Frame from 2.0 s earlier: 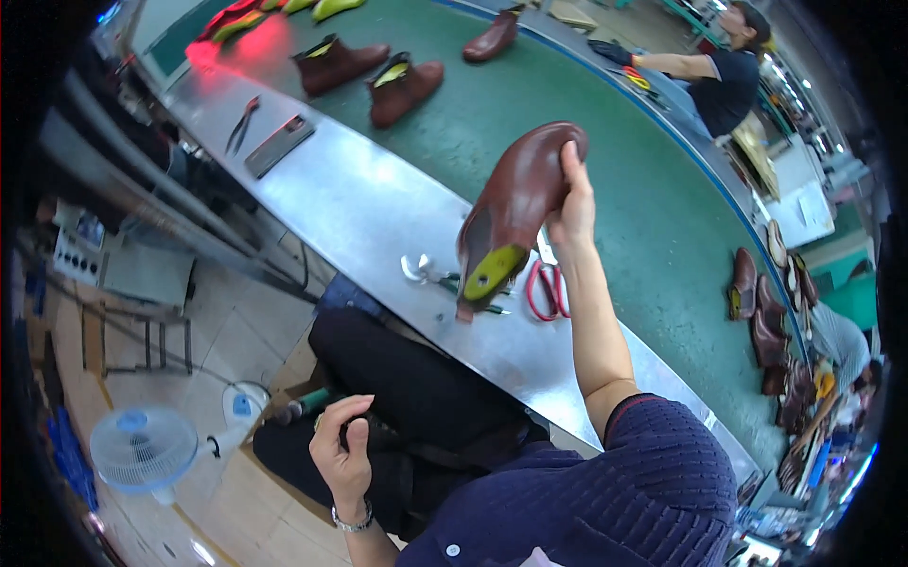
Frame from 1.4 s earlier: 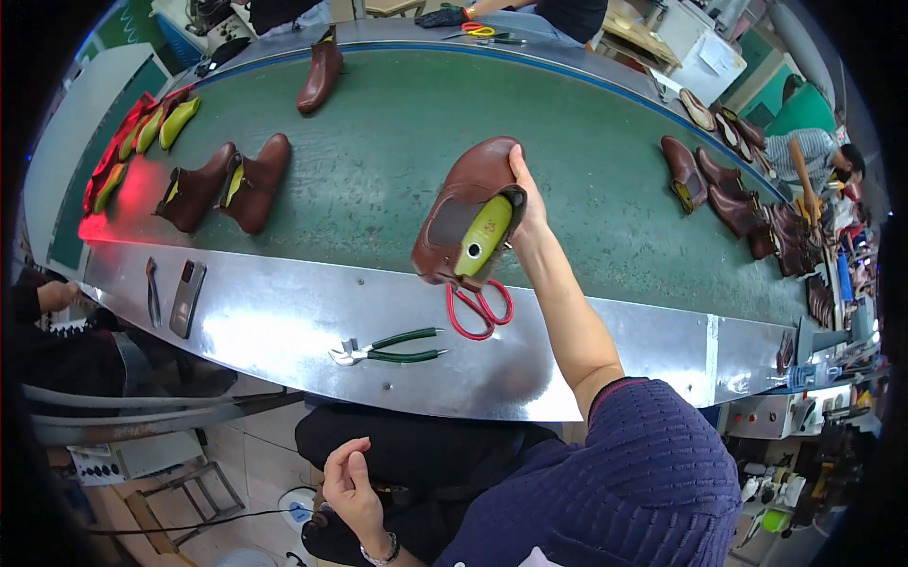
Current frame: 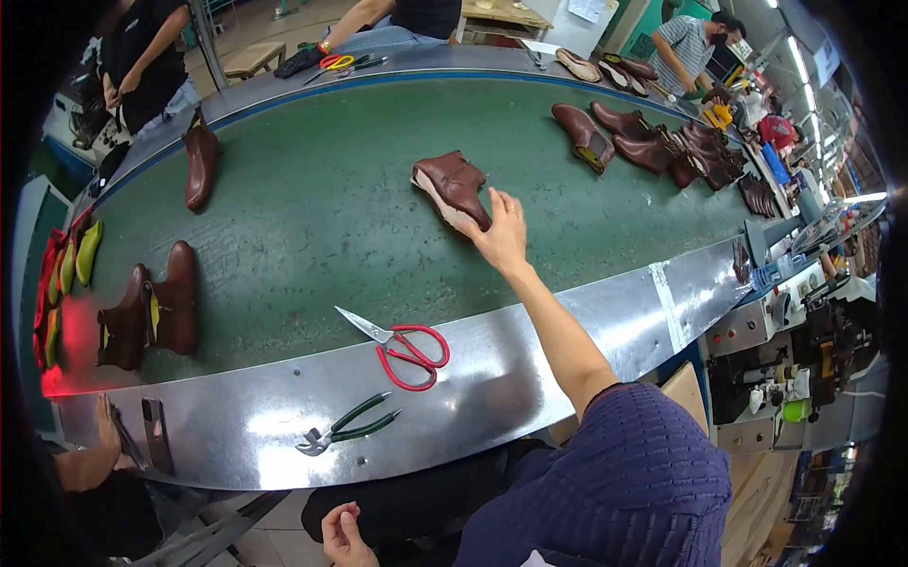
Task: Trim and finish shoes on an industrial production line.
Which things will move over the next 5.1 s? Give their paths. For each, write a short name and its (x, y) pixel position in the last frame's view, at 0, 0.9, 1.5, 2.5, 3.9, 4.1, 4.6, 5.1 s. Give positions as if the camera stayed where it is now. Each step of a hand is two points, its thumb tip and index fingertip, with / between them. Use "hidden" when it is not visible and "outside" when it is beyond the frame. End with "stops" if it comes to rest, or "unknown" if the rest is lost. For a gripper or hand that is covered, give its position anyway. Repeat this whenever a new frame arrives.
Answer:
brown leather ankle boot: (453, 191) (255, 262) stops
brown leather ankle boot: (175, 301) (175, 301) (184, 300) outside outside outside (353, 493) (342, 526)
right hand: (470, 212)/(498, 182) (229, 311)/(211, 288) (177, 318)/(179, 300) unknown

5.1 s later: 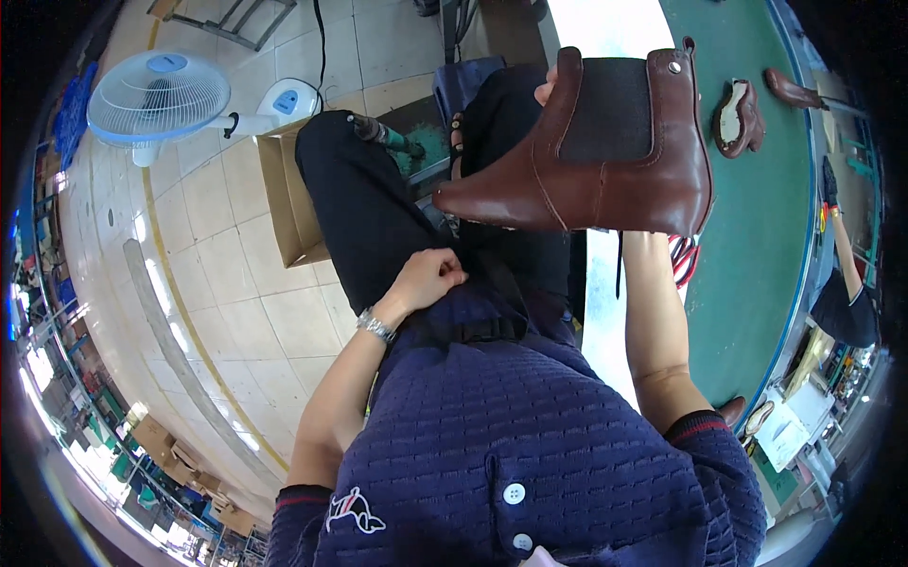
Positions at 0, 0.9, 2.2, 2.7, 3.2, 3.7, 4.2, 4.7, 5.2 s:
brown leather ankle boot: (596, 159) (433, 199) (448, 202) (438, 218) (343, 178) (363, 171) (371, 199) (378, 198) (393, 200)
green-handled lasting pliers: (640, 177) (640, 177) (640, 177) (640, 177) (640, 177) (640, 177) (640, 177) (626, 176) (287, 138)
left hand: (459, 267)/(454, 267) (430, 247)/(419, 198) (466, 278)/(422, 198) (448, 282)/(415, 209) (237, 134)/(235, 99) (305, 66)/(312, 66) (326, 101)/(325, 92) (326, 119)/(327, 101) (346, 106)/(353, 82)
right hand: (659, 106)/(586, 102) (434, 143)/(426, 139) (453, 150)/(430, 144) (429, 213)/(428, 170) (392, 291)/(390, 149) (369, 234)/(391, 151) (459, 192)/(465, 157) (629, 170)/(634, 158) (398, 137)/(402, 99)

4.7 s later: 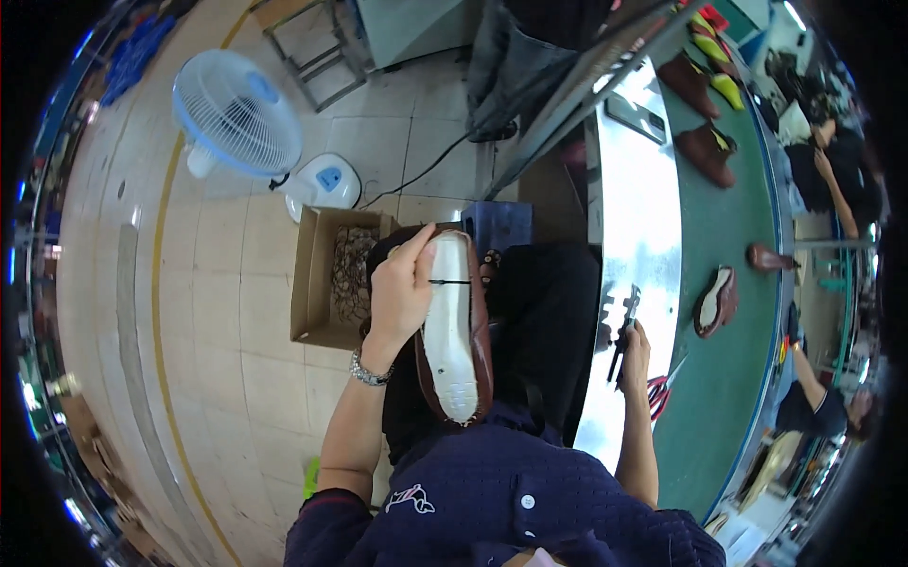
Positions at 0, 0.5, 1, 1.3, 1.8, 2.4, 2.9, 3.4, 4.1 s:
green-handled lasting pliers: (624, 333) (497, 293) (489, 286) (497, 294) (466, 249) (454, 239) (623, 271) (636, 285) (636, 285)
left hand: (429, 246)/(429, 228) (448, 242)/(454, 220) (443, 240)/(451, 221) (448, 233)/(455, 224) (446, 237)/(453, 221) (364, 227)/(381, 178) unknown
right hand: (626, 327)/(629, 315) (500, 292)/(494, 253) (492, 302)/(491, 251) (501, 301)/(494, 250) (492, 265)/(480, 203) (483, 268)/(469, 209) (614, 267)/(632, 244) (645, 352)/(661, 338) (648, 402)/(646, 398)

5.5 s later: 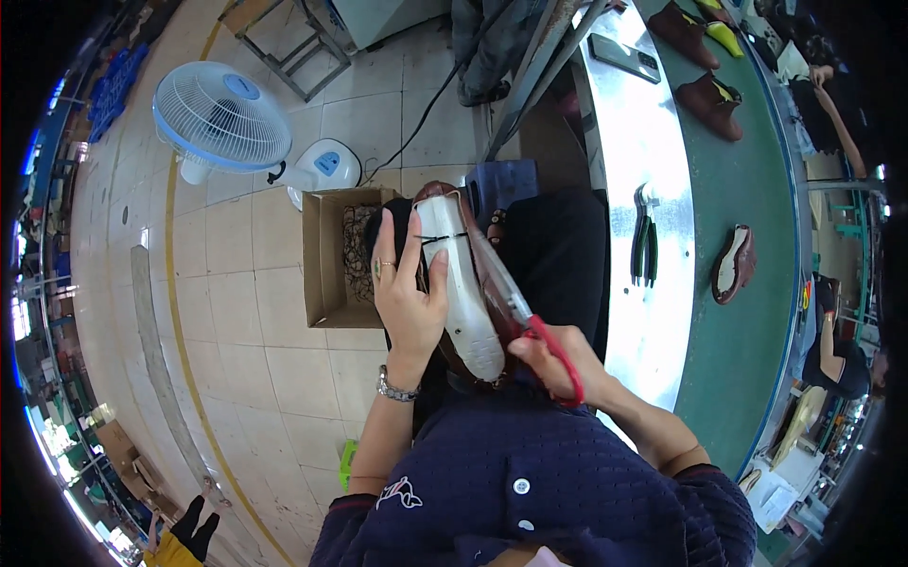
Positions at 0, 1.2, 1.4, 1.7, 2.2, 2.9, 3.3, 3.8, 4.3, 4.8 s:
brown leather ankle boot: (460, 286) (478, 288) (511, 248) (506, 191) (513, 187) (515, 196) (516, 198) (515, 196) (511, 195) (504, 198)
green-handled lasting pliers: (644, 234) (644, 234) (660, 222) (676, 264) (639, 228) (656, 169) (583, 187) (644, 220) (654, 166) (621, 195)
red-handled scissors: (531, 323) (661, 347) stops
left hand: (440, 253)/(419, 217) (491, 281)/(499, 239) (539, 247)/(537, 206) (527, 166)/(523, 150) (531, 226)/(512, 145) (532, 233)/(535, 178) (538, 228)/(534, 178) (564, 227)/(560, 145) (564, 229)/(553, 176) (556, 212)/(537, 166)
right hand: (513, 337)/(527, 363) (622, 240)/(653, 225) (631, 235)/(651, 219) (629, 250)/(623, 248) (585, 217)/(561, 176) (605, 211)/(590, 153) (584, 209)/(570, 160) (616, 225)/(619, 173) (607, 197)/(612, 117) (596, 213)/(582, 145)

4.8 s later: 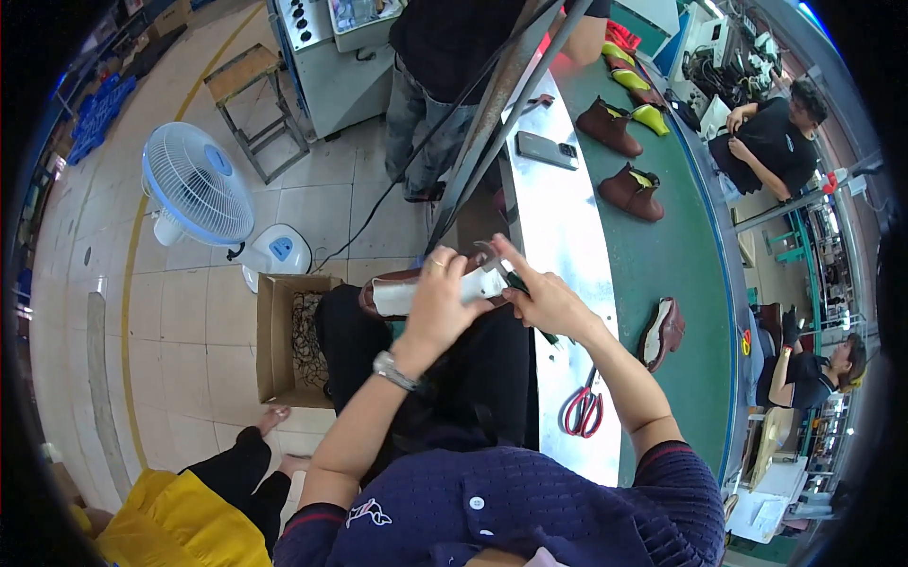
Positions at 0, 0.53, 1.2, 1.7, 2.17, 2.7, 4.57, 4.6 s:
brown leather ankle boot: (437, 288) (448, 290) (444, 281) (442, 275) (442, 274) (428, 278) (394, 359) (395, 358)
green-handled lasting pliers: (511, 279) (483, 322) (461, 252) (435, 259) (409, 264) (466, 214) (340, 310) (342, 311)
left hand: (480, 297)/(464, 259) (435, 306)/(429, 259) (427, 308)/(427, 272) (399, 313)/(396, 258) (392, 318)/(382, 259) (404, 325)/(361, 252) (377, 342)/(375, 316) (377, 343)/(375, 316)
right hand: (514, 295)/(501, 239) (472, 327)/(465, 305) (474, 290)/(472, 230) (461, 309)/(447, 246) (438, 308)/(426, 246) (483, 243)/(476, 203) (404, 307)/(339, 290) (398, 312)/(335, 291)

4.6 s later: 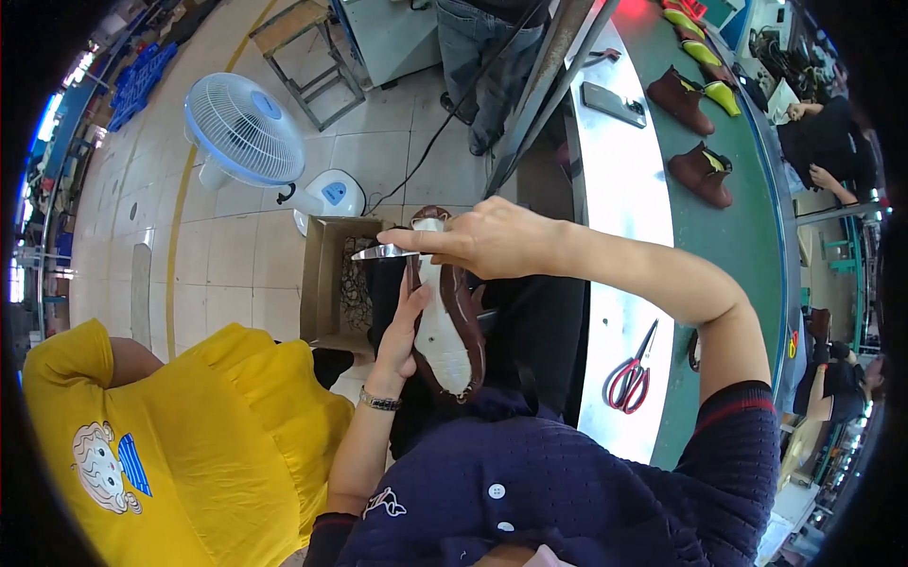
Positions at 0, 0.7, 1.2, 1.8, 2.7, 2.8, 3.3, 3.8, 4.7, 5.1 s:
brown leather ankle boot: (443, 306) (443, 310) (448, 301) (449, 302) (440, 301) (442, 303) (446, 299) (449, 312) (498, 336) (501, 344)
green-handled lasting pliers: (389, 251) (408, 288) (469, 334) (423, 352) (395, 361) (417, 344) (450, 385) (458, 300) (541, 373) (547, 383)
left hand: (425, 288)/(426, 261) (432, 307)/(424, 275) (388, 323)/(451, 307) (424, 341)/(434, 317) (427, 357)/(437, 338) (431, 356)/(434, 337) (450, 392)/(446, 363) (425, 295)/(430, 281) (502, 332)/(502, 292) (514, 315)/(503, 307)
right hand: (449, 256)/(383, 230) (463, 293)/(402, 266) (513, 338)/(452, 329) (496, 320)/(420, 343) (470, 355)/(399, 337) (473, 347)/(405, 330) (482, 384)/(429, 371) (482, 335)/(461, 281) (532, 373)/(527, 383) (528, 370)/(541, 404)

